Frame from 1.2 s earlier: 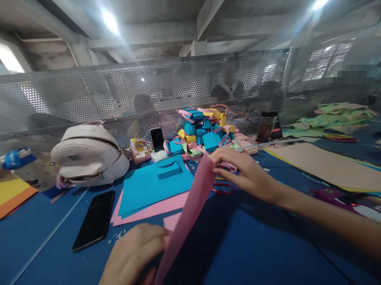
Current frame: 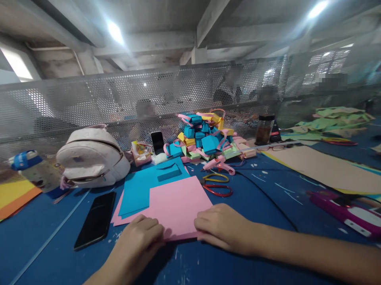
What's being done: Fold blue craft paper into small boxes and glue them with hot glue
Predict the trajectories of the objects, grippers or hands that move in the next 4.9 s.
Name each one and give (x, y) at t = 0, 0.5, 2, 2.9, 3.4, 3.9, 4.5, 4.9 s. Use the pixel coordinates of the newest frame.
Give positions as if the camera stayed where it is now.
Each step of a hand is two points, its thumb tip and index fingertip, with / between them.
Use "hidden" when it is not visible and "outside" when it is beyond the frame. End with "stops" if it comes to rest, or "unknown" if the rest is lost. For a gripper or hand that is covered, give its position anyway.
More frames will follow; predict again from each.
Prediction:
left hand: (161, 234)/(158, 243) (179, 239)/(174, 245) (172, 237)/(194, 230) (178, 250)/(192, 239) (167, 247)/(173, 248) (167, 238)/(167, 245) (173, 245)/(192, 237) (151, 256)/(170, 246)
right hand: (199, 237)/(205, 235) (203, 229)/(207, 232) (203, 229)/(205, 229) (203, 235)/(206, 233) (201, 242)/(206, 236) (195, 234)/(199, 235) stops

